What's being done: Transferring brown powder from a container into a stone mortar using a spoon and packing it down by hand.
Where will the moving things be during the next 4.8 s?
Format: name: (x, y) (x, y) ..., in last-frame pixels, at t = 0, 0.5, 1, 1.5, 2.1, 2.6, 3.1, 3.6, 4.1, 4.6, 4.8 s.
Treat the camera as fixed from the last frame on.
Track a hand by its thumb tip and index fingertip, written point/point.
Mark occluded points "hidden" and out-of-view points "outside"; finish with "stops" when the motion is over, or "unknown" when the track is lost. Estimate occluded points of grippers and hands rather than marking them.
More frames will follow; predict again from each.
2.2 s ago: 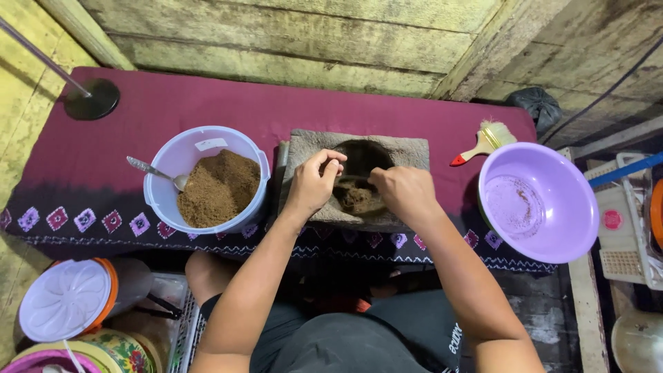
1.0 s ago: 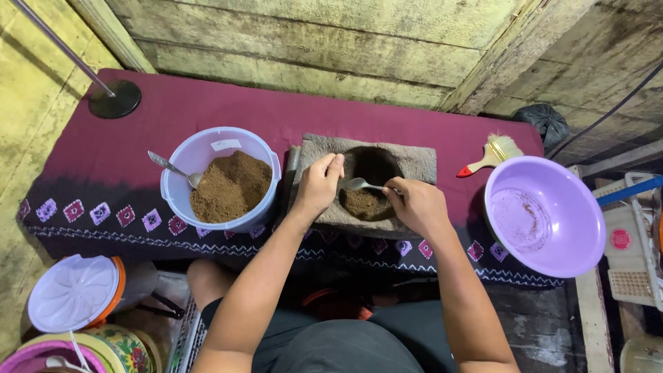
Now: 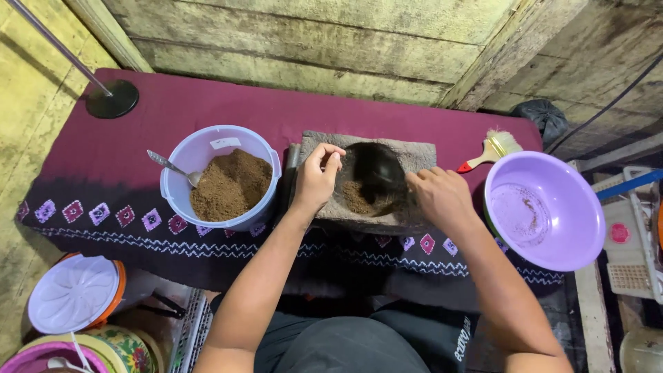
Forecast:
metal spoon: (394, 183) (375, 177) (271, 170) (232, 191) (241, 198) (239, 185) (213, 169) (216, 171) (222, 165) (271, 155) (320, 153)
left hand: (336, 155)/(344, 157) (307, 149)/(314, 148) (177, 176)/(189, 176) (163, 194)/(175, 188) (159, 196)/(174, 191) (165, 190)/(173, 186) (137, 186)/(163, 158) (137, 187)/(164, 151) (165, 186)/(190, 155) (207, 165)/(248, 140) (251, 152)/(295, 132)
right hand: (416, 184)/(414, 182) (402, 184)/(403, 192) (295, 169)/(297, 170) (241, 180)/(252, 181) (243, 191)/(252, 194) (246, 175)/(246, 174) (223, 153)/(226, 158) (228, 156)/(233, 162) (236, 151)/(241, 158) (288, 141)/(291, 148) (341, 143)/(344, 148)

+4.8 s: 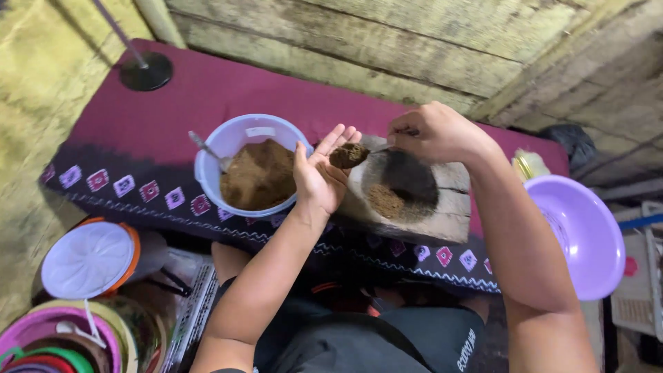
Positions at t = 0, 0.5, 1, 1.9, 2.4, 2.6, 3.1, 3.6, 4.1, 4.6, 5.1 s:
metal spoon: (371, 148) (415, 165) (404, 191) (398, 179) (412, 190) (402, 190) (403, 205) (404, 196) (403, 189) (417, 181) (403, 194)
left hand: (298, 139)/(342, 124) (355, 129)/(375, 124) (376, 154)/(382, 146) (377, 162)/(385, 157) (376, 155)/(385, 150) (381, 116)/(383, 114) (387, 130)/(377, 143) (389, 135)/(378, 144) (396, 143)/(382, 143) stops
right hand: (395, 140)/(395, 146) (416, 180)/(416, 184) (420, 184)/(418, 189) (413, 181)/(413, 184) (417, 192)/(419, 189) (413, 183)/(410, 182) (412, 207)/(413, 208) (415, 201)/(407, 201) (411, 200)/(408, 198) (419, 187)/(415, 184) (413, 208)/(407, 207)

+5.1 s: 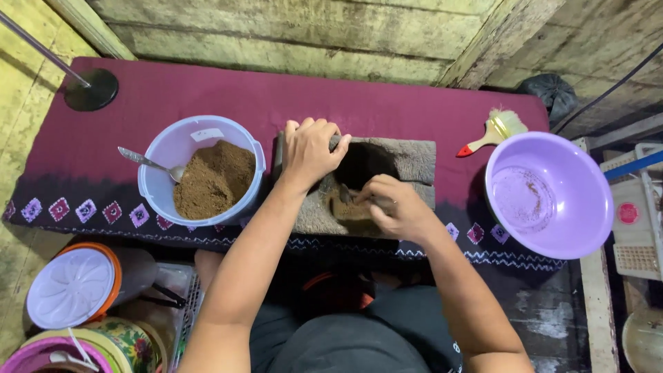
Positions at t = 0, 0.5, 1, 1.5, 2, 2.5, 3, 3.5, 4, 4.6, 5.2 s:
metal spoon: (356, 194) (354, 197) (352, 201) (367, 182) (359, 188) (356, 192) (351, 213) (359, 187) (361, 190) (354, 216) (357, 192)
right hand: (369, 207)/(363, 207) (366, 197)/(368, 203) (366, 203)/(356, 197) (374, 187)/(371, 187) (372, 187)/(365, 193) (369, 196)/(363, 194) (365, 215)/(364, 217) (369, 188)/(365, 192) (367, 190)/(363, 192) (368, 218)/(364, 222) (369, 189)/(367, 192)

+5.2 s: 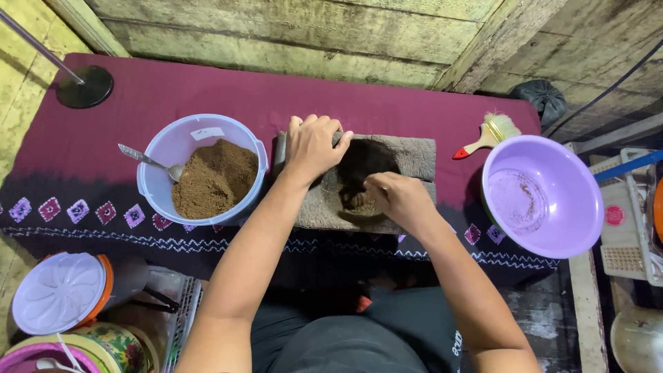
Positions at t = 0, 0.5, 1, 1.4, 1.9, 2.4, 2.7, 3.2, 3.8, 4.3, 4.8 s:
metal spoon: (360, 190) (350, 206) (360, 185) (363, 188) (355, 208) (368, 186) (367, 180) (375, 174) (378, 171) (321, 169) (161, 181)
left hand: (350, 133)/(336, 135) (351, 132)/(337, 135) (350, 132)/(336, 135) (350, 131)/(336, 133) (349, 131)/(336, 134) (350, 131)/(336, 133) (348, 128)/(335, 132) (343, 123)/(340, 127) (269, 177)/(285, 165) (155, 178)/(174, 181) (116, 193)/(137, 186)
right hand: (372, 187)/(371, 189) (362, 210)/(359, 208) (370, 191)/(368, 197) (370, 187)/(370, 191) (367, 212)/(366, 214) (371, 187)/(369, 188) (376, 188)/(366, 184) (380, 179)/(373, 174) (403, 168)/(394, 165) (354, 144)/(339, 147) (167, 178)/(167, 179)

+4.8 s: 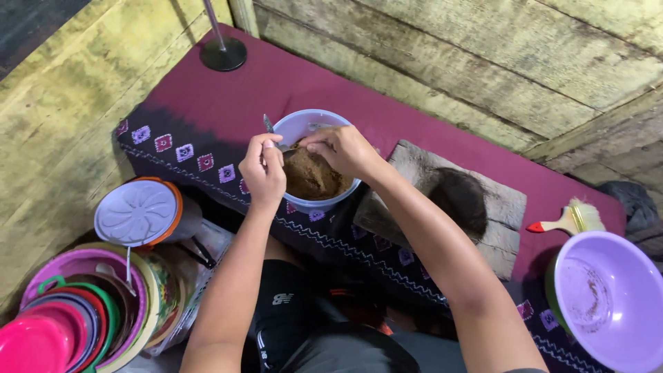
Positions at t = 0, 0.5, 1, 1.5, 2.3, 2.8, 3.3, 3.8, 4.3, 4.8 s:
metal spoon: (300, 146) (333, 160) (333, 172) (343, 166) (345, 129) (345, 132) (406, 136) (497, 178) (510, 193) (487, 192)
left hand: (266, 142)/(282, 142) (272, 141)/(287, 144) (274, 141)/(288, 145) (275, 141)/(289, 145) (263, 132)/(288, 115) (272, 142)/(309, 121) (328, 133)/(370, 120) (402, 137)/(446, 133) (425, 129)/(446, 125) (464, 140)/(470, 138)
right hand: (308, 145)/(304, 146) (346, 149)/(342, 154) (339, 167)/(337, 174) (350, 155)/(344, 164) (364, 110)/(352, 121) (365, 112)/(354, 121) (428, 119)/(417, 126) (533, 166)/(519, 167) (538, 191)/(526, 186) (498, 197)/(492, 195)

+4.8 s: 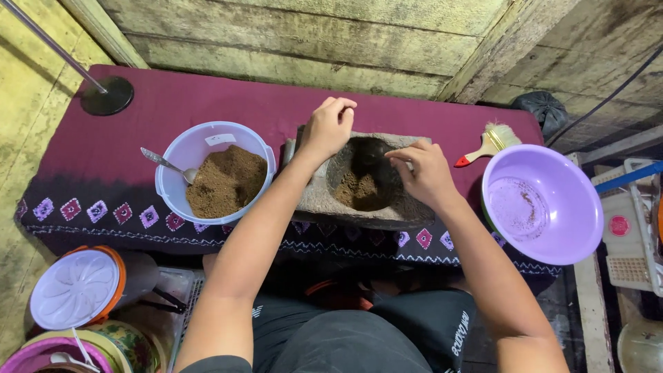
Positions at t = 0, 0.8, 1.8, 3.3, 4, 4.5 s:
metal spoon: (383, 156) (373, 169) (357, 186) (352, 192) (366, 176) (374, 193)
left hand: (351, 113)/(357, 109) (352, 126)/(343, 137) stops
right hand: (395, 158)/(389, 158) (381, 174)/(378, 174) (365, 187)/(362, 190) (364, 199)/(357, 200) (376, 182)/(373, 185) (390, 197)/(384, 197)

